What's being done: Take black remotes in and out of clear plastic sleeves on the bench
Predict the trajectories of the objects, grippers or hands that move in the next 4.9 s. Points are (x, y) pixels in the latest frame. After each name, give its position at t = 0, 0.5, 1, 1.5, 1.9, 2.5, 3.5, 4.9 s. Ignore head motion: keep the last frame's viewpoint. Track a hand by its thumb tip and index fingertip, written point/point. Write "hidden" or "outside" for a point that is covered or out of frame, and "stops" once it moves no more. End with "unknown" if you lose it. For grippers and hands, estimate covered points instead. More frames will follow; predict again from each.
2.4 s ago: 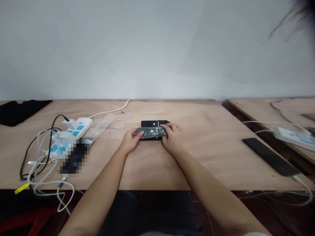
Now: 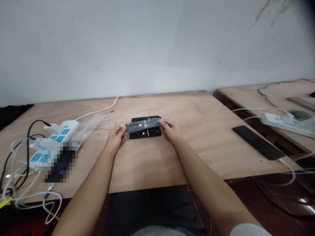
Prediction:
black remote control: (143, 125) (145, 123) (149, 122) (153, 119) (148, 124) (146, 128) stops
clear plastic sleeve: (141, 125) (141, 124) (137, 124) (110, 118) (100, 121) stops
left hand: (126, 127)/(125, 131) (126, 126)/(125, 128) (119, 123)/(119, 125) (90, 122)/(92, 120) (83, 125)/(66, 124) (139, 137)/(131, 130) (132, 130)/(126, 135) (130, 130)/(126, 134)
right hand: (160, 121)/(157, 122) (161, 121)/(163, 120) (165, 118)/(166, 116) (168, 117)/(170, 117) (163, 120)/(164, 119) (160, 122)/(162, 121) (163, 120)/(168, 125) (171, 115)/(171, 128)

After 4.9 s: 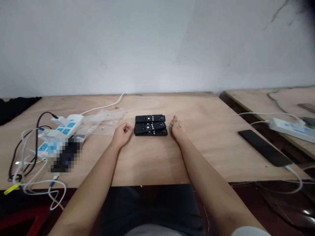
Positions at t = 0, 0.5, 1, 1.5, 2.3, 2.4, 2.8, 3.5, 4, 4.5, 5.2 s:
black remote control: (151, 126) (151, 126) (151, 126) (150, 127) (149, 126) (149, 126) (153, 122) (159, 115) (157, 118) stops
clear plastic sleeve: (104, 117) (104, 117) (104, 117) (104, 117) (104, 117) (104, 117) (104, 117) (104, 118) (105, 118) (109, 120) (121, 119)
left hand: (134, 127)/(130, 130) (133, 127)/(130, 130) (134, 127)/(130, 131) (134, 127)/(131, 131) (134, 127)/(130, 131) (134, 127)/(130, 131) (127, 124)/(125, 127) (126, 127)/(122, 120) (126, 125)/(120, 117) (125, 124)/(119, 118) (137, 128)/(134, 118)
right hand: (176, 115)/(175, 127) (172, 117)/(177, 127) (166, 119)/(167, 123) (163, 121)/(163, 117) (160, 125)/(161, 118) (160, 124)/(161, 121) unknown

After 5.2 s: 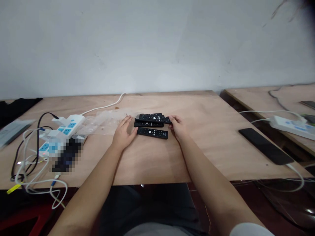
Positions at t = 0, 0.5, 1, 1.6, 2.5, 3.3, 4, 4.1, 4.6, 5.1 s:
black remote control: (154, 118) (155, 118) (151, 122) (149, 126) (148, 128) (143, 127) (143, 129) stops
clear plastic sleeve: (121, 119) (125, 117) (125, 122) (129, 128) (137, 130) (138, 129) (142, 130) stops
left hand: (137, 128)/(134, 117) (140, 130)/(140, 121) (137, 128)/(139, 124) (142, 132)/(140, 122) (143, 134)/(139, 126) (143, 132)/(140, 125) (146, 134)/(143, 127) stops

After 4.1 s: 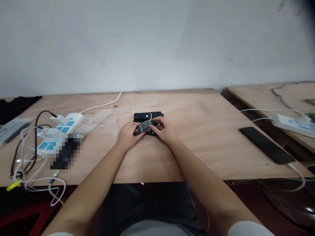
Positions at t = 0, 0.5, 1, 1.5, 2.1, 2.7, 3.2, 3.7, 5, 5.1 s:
black remote control: (142, 128) (141, 128) (142, 128) (143, 127) (146, 125) (145, 123) (145, 122) (145, 123) (176, 111) (176, 111)
clear plastic sleeve: (140, 128) (140, 128) (141, 129) (143, 127) (147, 125) (147, 122) (146, 121) (147, 122) (178, 111) (178, 111)
right hand: (150, 126)/(152, 121) (150, 126)/(149, 123) (148, 128)/(150, 128) (153, 123)/(154, 125) (161, 117)/(165, 119) (161, 116)/(162, 115) (161, 117)/(160, 115) (162, 118)/(168, 117) (188, 110)/(191, 114) (187, 110)/(191, 114)

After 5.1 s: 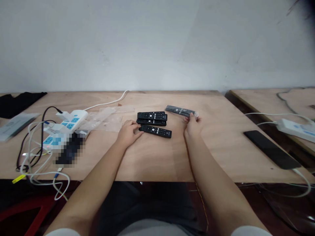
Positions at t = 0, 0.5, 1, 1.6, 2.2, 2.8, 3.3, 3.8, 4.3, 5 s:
black remote control: (156, 131) (156, 130) (155, 129) (154, 129) (154, 128) (155, 127) (155, 127) (158, 124) stops
clear plastic sleeve: (104, 126) (104, 126) (104, 126) (104, 126) (104, 126) (104, 126) (101, 123) (108, 119) (119, 118) (121, 120)
left hand: (143, 131)/(141, 127) (144, 132)/(142, 129) (145, 132)/(141, 130) (144, 131)/(141, 129) (143, 130)/(140, 128) (126, 122)/(121, 117) (122, 121)/(110, 117) (121, 118)/(117, 113) (123, 122)/(126, 116) (125, 123)/(127, 120)
right hand: (192, 111)/(195, 116) (189, 113)/(194, 112) (162, 123)/(163, 125) (160, 126)/(161, 125) (158, 132)/(158, 126) (161, 132)/(158, 124) (161, 131)/(158, 124) stops

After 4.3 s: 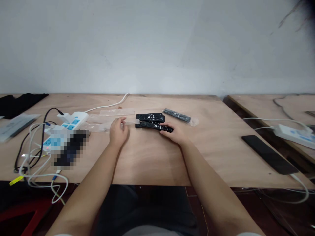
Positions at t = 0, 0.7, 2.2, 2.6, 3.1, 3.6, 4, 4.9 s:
black remote control: (157, 127) (157, 127) (153, 132) (152, 133) (149, 131) (148, 135) (149, 132) (147, 132)
clear plastic sleeve: (120, 121) (122, 122) (134, 130) (136, 132) (136, 133) (143, 135) (144, 132) (146, 132)
left hand: (124, 125)/(127, 119) (125, 125)/(127, 123) (147, 137)/(145, 128) (149, 137)/(146, 129) (148, 135)/(143, 128) (151, 140)/(148, 131) (149, 141)/(145, 127) (148, 136)/(146, 129)
right hand: (161, 132)/(160, 125) (161, 132)/(160, 126) (156, 137)/(155, 129) (154, 138)/(152, 128) (160, 127)/(160, 125) (155, 132)/(154, 129) (158, 128)/(158, 127) (155, 131)/(158, 129)

